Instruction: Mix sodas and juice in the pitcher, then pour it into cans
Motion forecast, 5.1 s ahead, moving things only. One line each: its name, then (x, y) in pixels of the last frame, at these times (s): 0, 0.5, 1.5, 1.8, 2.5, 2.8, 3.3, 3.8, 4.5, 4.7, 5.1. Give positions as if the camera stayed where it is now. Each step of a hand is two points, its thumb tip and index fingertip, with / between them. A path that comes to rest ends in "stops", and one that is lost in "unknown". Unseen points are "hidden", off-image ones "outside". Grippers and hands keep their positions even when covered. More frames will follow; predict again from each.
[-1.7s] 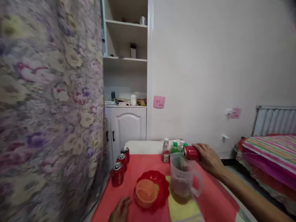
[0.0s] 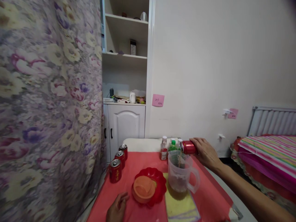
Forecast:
red soda can: (189, 147) (188, 146) (187, 145) (187, 145) (187, 145) (187, 145) (187, 144) (187, 144) (186, 143) stops
right hand: (195, 150)/(190, 141) (194, 149)/(189, 140) (194, 147)/(188, 138) (194, 148)/(188, 138) (193, 146)/(188, 137) (193, 146)/(188, 137) (192, 145)/(187, 136) (193, 145)/(188, 137) (192, 143)/(187, 135) (192, 142)/(187, 135) (193, 141)/(187, 134)

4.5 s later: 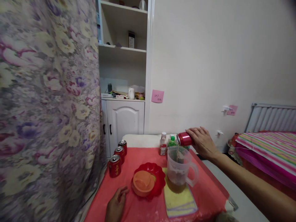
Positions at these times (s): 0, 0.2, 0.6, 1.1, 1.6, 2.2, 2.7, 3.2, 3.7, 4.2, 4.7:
red soda can: (185, 139) (185, 138) (185, 137) (184, 138) (183, 139) (183, 139) (182, 141) (182, 142) (181, 143) (180, 146) (180, 149)
right hand: (192, 139)/(186, 131) (192, 138)/(186, 131) (193, 136)/(186, 130) (191, 136)/(185, 130) (190, 137)/(184, 132) (190, 137)/(182, 131) (191, 138)/(181, 133) (191, 139)/(180, 135) (188, 141)/(179, 137) (185, 144)/(176, 141) (184, 146)/(176, 144)

